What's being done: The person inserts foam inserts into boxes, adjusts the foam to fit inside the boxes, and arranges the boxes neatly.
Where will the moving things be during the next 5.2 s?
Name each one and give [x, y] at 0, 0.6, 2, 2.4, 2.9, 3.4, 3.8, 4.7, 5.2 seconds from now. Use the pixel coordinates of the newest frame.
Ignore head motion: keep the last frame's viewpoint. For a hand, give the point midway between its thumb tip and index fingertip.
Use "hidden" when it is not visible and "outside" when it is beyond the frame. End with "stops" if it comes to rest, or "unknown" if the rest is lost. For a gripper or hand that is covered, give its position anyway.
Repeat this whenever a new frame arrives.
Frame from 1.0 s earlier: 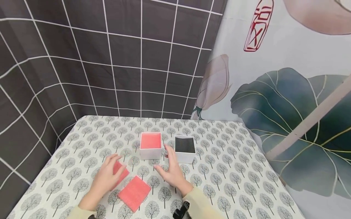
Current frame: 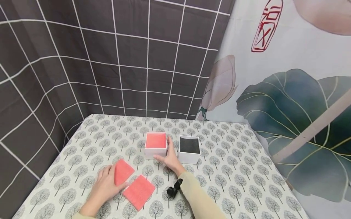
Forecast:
red square foam insert: [122, 172] [123, 168] [137, 145] [145, 141] [151, 141] [152, 141] stops
left hand: [122, 174] [121, 170] [138, 147] [145, 144] [151, 143] [155, 143] [156, 144] stops

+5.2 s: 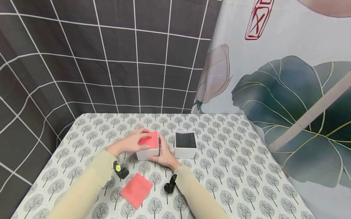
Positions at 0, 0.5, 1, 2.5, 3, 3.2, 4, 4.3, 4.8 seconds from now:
left hand: [152, 141] [152, 142] [145, 136] [142, 139] [139, 138] [136, 142] [143, 174] [142, 185] [144, 189]

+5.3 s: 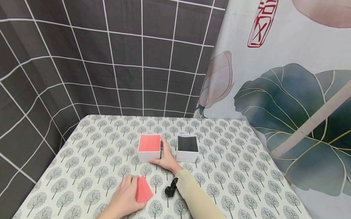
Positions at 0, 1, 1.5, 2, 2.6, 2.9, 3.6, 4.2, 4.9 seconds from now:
red square foam insert: [143, 190] [138, 169] [141, 154] [148, 145] [151, 143] stops
left hand: [143, 190] [139, 167] [143, 153] [151, 145] [154, 143] [155, 143] [156, 140] [145, 139] [145, 141]

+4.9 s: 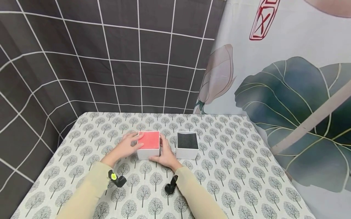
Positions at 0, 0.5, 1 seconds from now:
left hand: [144, 139] [145, 139] [158, 139]

